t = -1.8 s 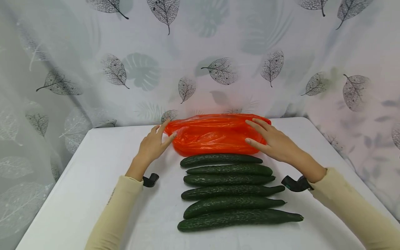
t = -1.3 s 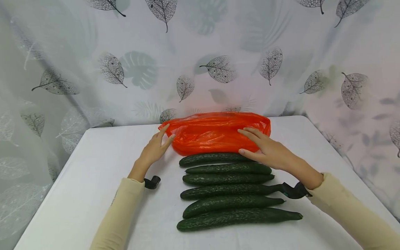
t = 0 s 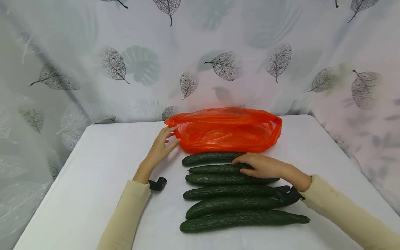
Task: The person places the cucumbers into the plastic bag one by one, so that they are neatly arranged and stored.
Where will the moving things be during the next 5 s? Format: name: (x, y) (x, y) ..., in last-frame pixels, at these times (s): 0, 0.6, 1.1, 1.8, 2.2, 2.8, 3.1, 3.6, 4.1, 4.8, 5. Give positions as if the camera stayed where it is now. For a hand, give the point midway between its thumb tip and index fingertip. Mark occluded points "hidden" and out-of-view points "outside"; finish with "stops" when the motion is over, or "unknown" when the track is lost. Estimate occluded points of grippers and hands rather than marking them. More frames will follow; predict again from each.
slim dark green cucumber: (231, 168) (231, 168) (231, 168) (230, 167) (228, 162) (226, 155) (227, 147) (227, 141) (228, 135) stops
right hand: (238, 169) (235, 169) (235, 169) (235, 167) (236, 164) (235, 155) (235, 148) (233, 142) (233, 135) (228, 135) (229, 135)

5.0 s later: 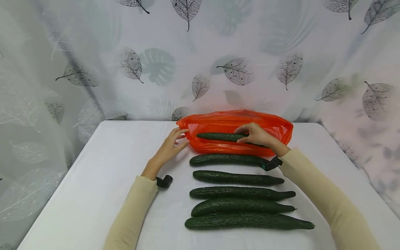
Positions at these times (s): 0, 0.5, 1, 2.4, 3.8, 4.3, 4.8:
right hand: (238, 138) (238, 141) (238, 142) (235, 149) (234, 179) (235, 180) (237, 176)

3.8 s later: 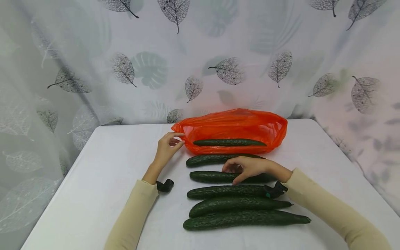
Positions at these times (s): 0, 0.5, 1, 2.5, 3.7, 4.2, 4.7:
straight dark green cucumber: (234, 178) (234, 177) (234, 173) (237, 148) (233, 133) (229, 133) (229, 135)
right hand: (229, 178) (231, 178) (232, 175) (237, 148) (231, 132) (227, 132) (226, 134)

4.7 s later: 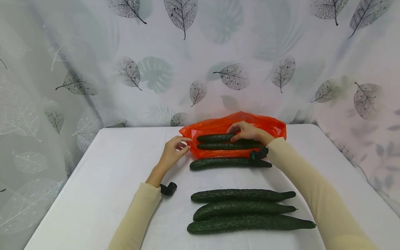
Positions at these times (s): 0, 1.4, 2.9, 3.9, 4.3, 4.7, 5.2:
right hand: (230, 137) (230, 134) (232, 158) (229, 161) (229, 162) stops

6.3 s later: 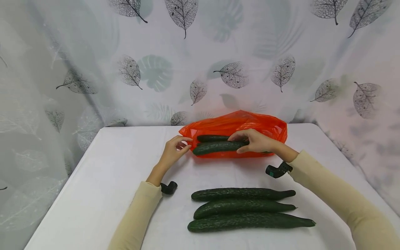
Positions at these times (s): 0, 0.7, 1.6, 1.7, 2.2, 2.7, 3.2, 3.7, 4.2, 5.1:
short curved dark green cucumber: (232, 146) (232, 141) (230, 134) (229, 134) stops
right hand: (234, 146) (233, 140) (230, 133) (230, 133) (230, 130) (229, 129) (229, 130) (229, 130) (231, 131) (230, 134)

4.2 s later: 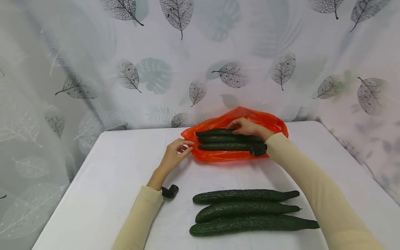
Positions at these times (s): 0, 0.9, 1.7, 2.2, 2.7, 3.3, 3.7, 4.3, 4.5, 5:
right hand: (232, 131) (231, 135) (228, 143) (229, 158) (235, 174) (244, 190) (242, 193) (243, 193) (243, 193) (244, 188)

